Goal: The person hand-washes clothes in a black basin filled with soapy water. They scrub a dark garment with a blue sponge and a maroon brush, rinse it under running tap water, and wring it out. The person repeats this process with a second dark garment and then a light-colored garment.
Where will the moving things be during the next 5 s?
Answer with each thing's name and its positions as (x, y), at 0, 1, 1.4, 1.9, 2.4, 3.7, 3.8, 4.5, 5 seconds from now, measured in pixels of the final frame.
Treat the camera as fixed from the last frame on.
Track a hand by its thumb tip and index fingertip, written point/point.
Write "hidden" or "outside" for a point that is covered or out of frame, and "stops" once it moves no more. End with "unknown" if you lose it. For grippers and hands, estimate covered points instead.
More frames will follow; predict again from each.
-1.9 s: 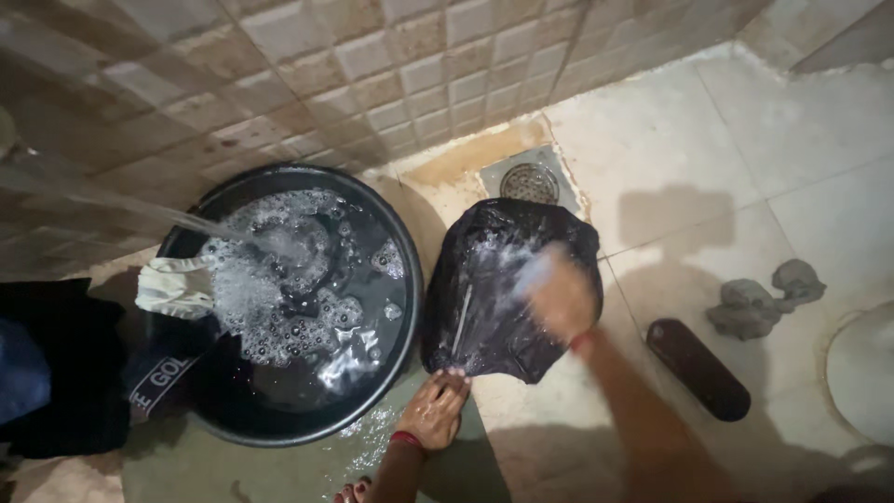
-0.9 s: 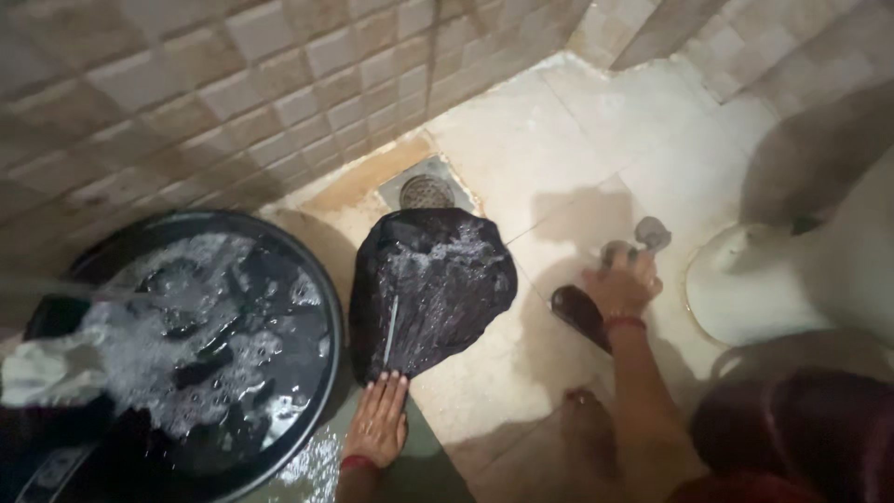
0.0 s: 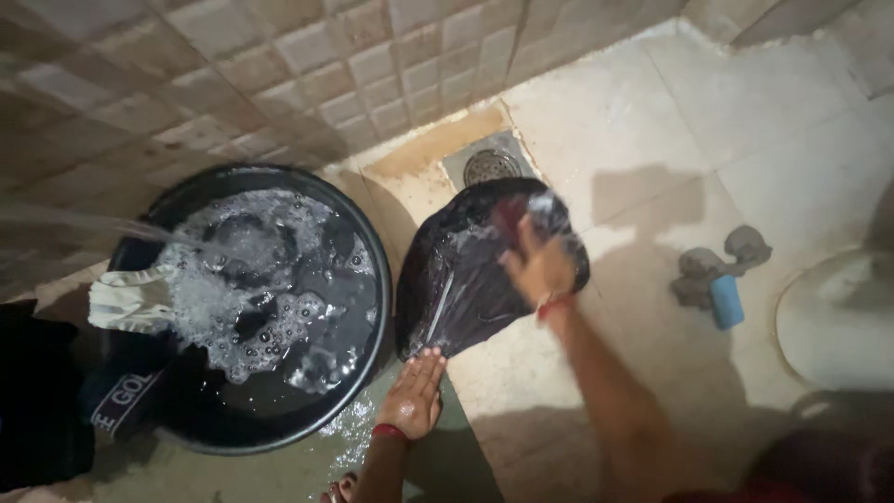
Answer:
dark garment: (482, 265) (490, 272) (520, 265) (501, 287) (501, 287) (488, 355) (471, 372) (476, 355) (490, 340)
maroon scrub brush: (520, 235) (533, 201) (457, 292) (454, 294) (466, 295) (630, 261) stops
left hand: (436, 397)/(440, 358) (446, 359)/(436, 322) (455, 364)/(450, 359) (450, 394)/(442, 391) (453, 397)/(444, 392) (465, 264)/(450, 229) (466, 307)/(457, 271) (465, 344)/(460, 304) (484, 371)/(476, 364)
right hand: (506, 253)/(530, 219) (522, 219)/(539, 180) (460, 318)/(461, 276) (461, 318)/(456, 280) (473, 317)/(472, 279) (464, 285)/(464, 255) (470, 317)/(467, 284) (476, 336)/(465, 300) (481, 382)/(483, 360)

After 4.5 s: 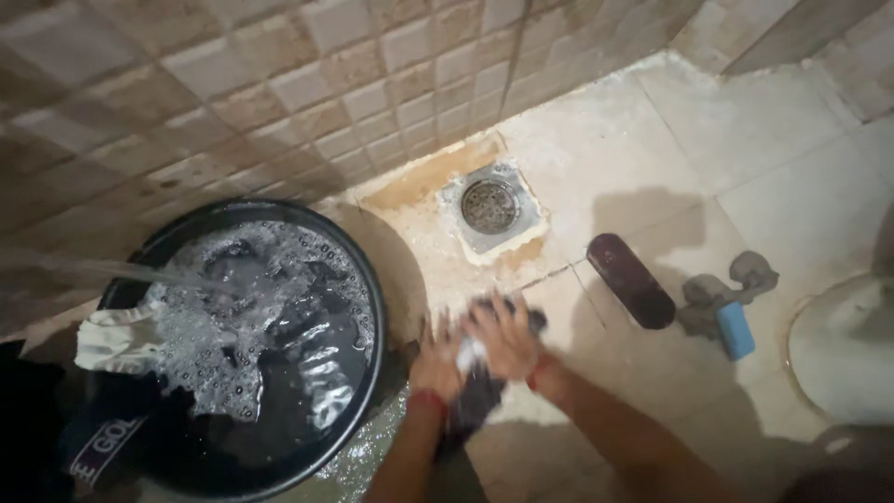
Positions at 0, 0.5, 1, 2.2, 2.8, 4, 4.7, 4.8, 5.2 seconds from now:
dark garment: (481, 374) (494, 358) (485, 364) (478, 280) (482, 269) stops
maroon scrub brush: (630, 281) (630, 281) (630, 281) (567, 255) (452, 303) (564, 232) stops
left hand: (469, 364)/(462, 323) (489, 390)/(481, 384) (474, 359)/(470, 359) (284, 329)/(309, 322) (454, 386)/(457, 363) (490, 301)/(488, 292) (470, 283)/(467, 285) (478, 285)/(472, 285) (501, 282)/(492, 270)
right hand: (480, 355)/(467, 319) (488, 401)/(488, 379) (490, 398)/(480, 359) (568, 282)/(574, 250) (454, 329)/(458, 288) (552, 254)/(577, 217) stops

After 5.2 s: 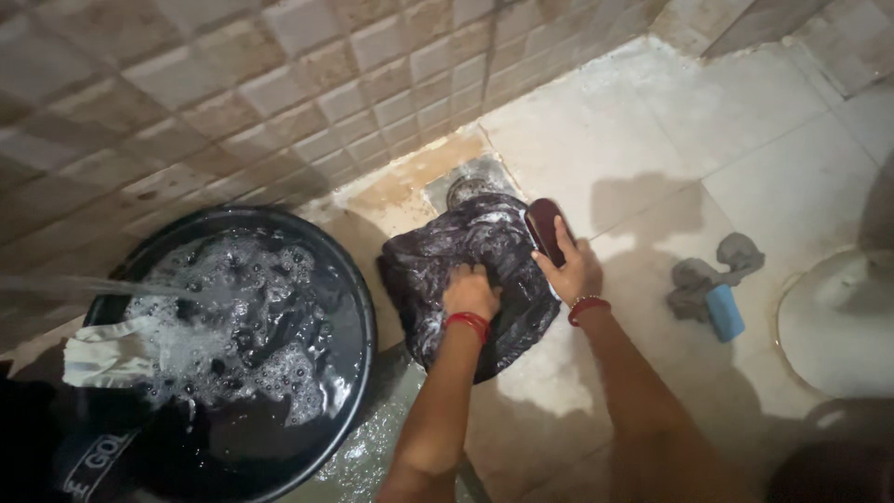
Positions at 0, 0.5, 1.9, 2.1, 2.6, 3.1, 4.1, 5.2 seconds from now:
dark garment: (472, 277) (471, 274) (512, 316) (496, 328) (496, 324) (490, 353) (503, 384) (494, 319)
maroon scrub brush: (549, 233) (547, 232) (454, 315) (477, 278) (621, 254) stops
left hand: (491, 288)/(481, 276) (492, 280)/(483, 282) (454, 413)/(450, 387) (451, 418)/(447, 381) (451, 407)/(442, 372) (463, 311)/(453, 282) (494, 384)/(490, 381) (361, 316)/(361, 307)
right hand: (535, 258)/(558, 219) (535, 257)/(558, 218) (449, 339)/(443, 311) (473, 293)/(484, 273) (540, 271)/(555, 237) (474, 316)/(474, 283) (510, 392)/(503, 372) (656, 341)/(642, 315)

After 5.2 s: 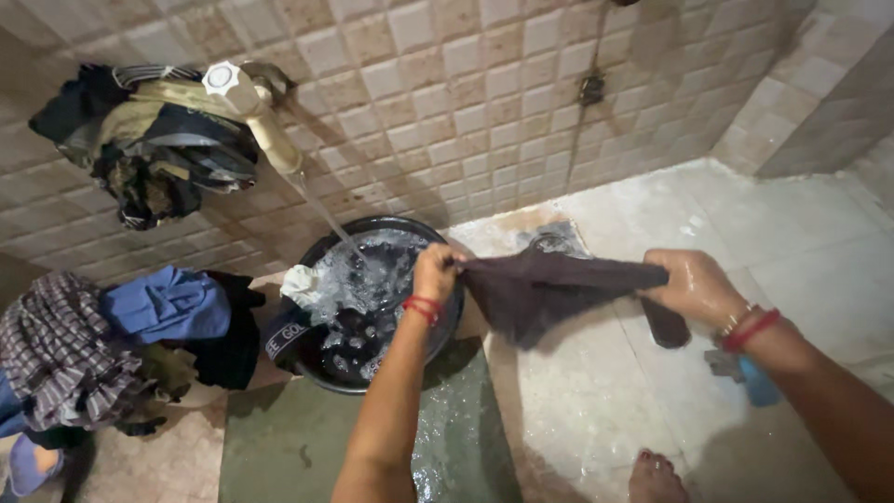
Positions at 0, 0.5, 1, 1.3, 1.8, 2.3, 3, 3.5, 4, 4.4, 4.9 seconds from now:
dark garment: (542, 291) (494, 318) (497, 312) (511, 328) (527, 327) (520, 312) (517, 324) (518, 323) (516, 310) (520, 313) (523, 301)
maroon scrub brush: (665, 319) (665, 319) (665, 319) (665, 319) (665, 319) (652, 298) (535, 246) (516, 253) (559, 247) (562, 244) (654, 291)
left hand: (455, 271)/(457, 263) (354, 301)/(364, 303) (369, 288)/(384, 299) (501, 299)/(499, 292) (495, 290)/(486, 284) (512, 382)/(518, 356) (471, 427)/(482, 403) (472, 422)/(482, 399) (468, 425)/(482, 394) (468, 424)/(481, 397) (508, 336)/(505, 310)
right hand: (642, 296)/(637, 282) (553, 389)/(540, 371) (533, 328)/(526, 320) (558, 334)/(551, 328) (536, 295)/(535, 281) (628, 294)/(650, 264) (520, 274)/(524, 248) (508, 277)/(506, 252) (543, 276)/(543, 262) (549, 262)/(561, 250) (554, 289)/(565, 257)

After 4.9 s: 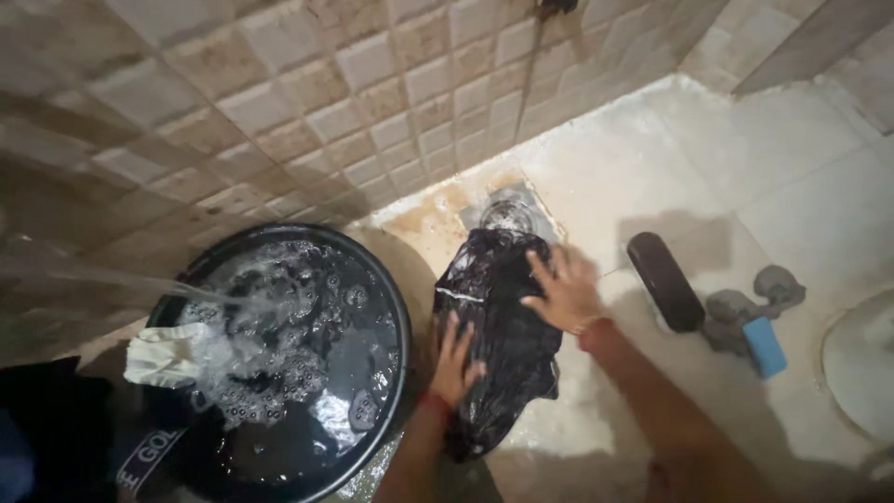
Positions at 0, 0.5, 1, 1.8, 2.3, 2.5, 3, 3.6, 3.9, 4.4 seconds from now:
dark garment: (497, 333) (492, 342) (507, 420) (486, 308) (473, 301) (471, 300) (493, 304) (488, 309) (479, 342) (489, 354)
left hand: (483, 370)/(473, 336) (493, 322)/(474, 286) (510, 435)/(499, 420) (454, 386)/(454, 369) (320, 328)/(344, 315) (298, 307)/(340, 290) (325, 321)/(362, 316) (398, 303)/(415, 291) (514, 436)/(508, 403) (514, 414)/(501, 386)
right hand: (529, 301)/(536, 258) (493, 331)/(486, 294) (512, 437)/(505, 413) (558, 405)/(544, 377) (489, 394)/(482, 340) (496, 397)/(490, 343) (496, 400)/(488, 345) (491, 327)/(493, 303) (513, 417)/(501, 381) (505, 406)/(495, 370)

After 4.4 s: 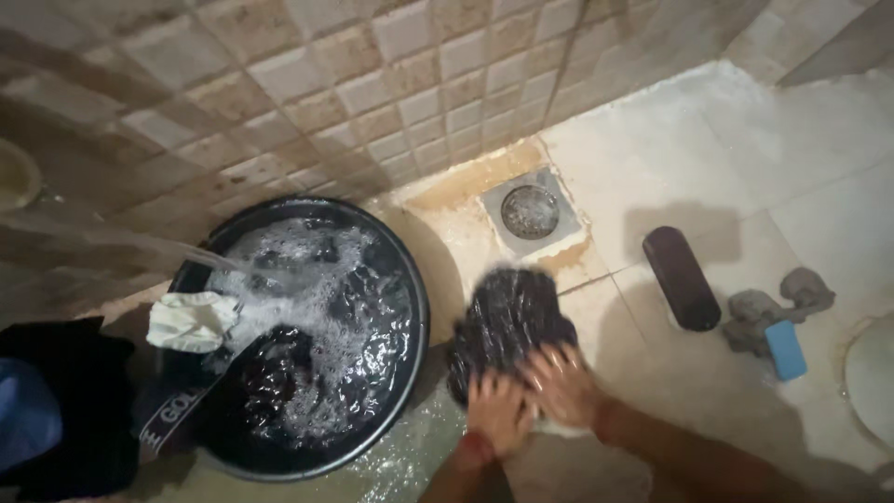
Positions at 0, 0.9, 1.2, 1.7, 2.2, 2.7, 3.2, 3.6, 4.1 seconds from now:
dark garment: (510, 335) (527, 419) (514, 372) (499, 308) (495, 303) (502, 296) (501, 295) (511, 326) (512, 404)
left hand: (531, 398)/(519, 367) (528, 405)/(524, 407) (501, 357)/(486, 320) (322, 293)/(336, 296) (268, 302)/(307, 283) (517, 325)/(512, 299) (516, 342)/(515, 311) (517, 347)/(515, 308) (529, 426)/(523, 406)
right hand: (523, 389)/(515, 352) (534, 424)/(535, 403) (529, 384)/(530, 324) (515, 371)/(516, 321) (512, 366)/(513, 315) (522, 317)/(528, 299) (515, 327)/(510, 294) (530, 340)/(515, 300) (534, 424)/(523, 397)

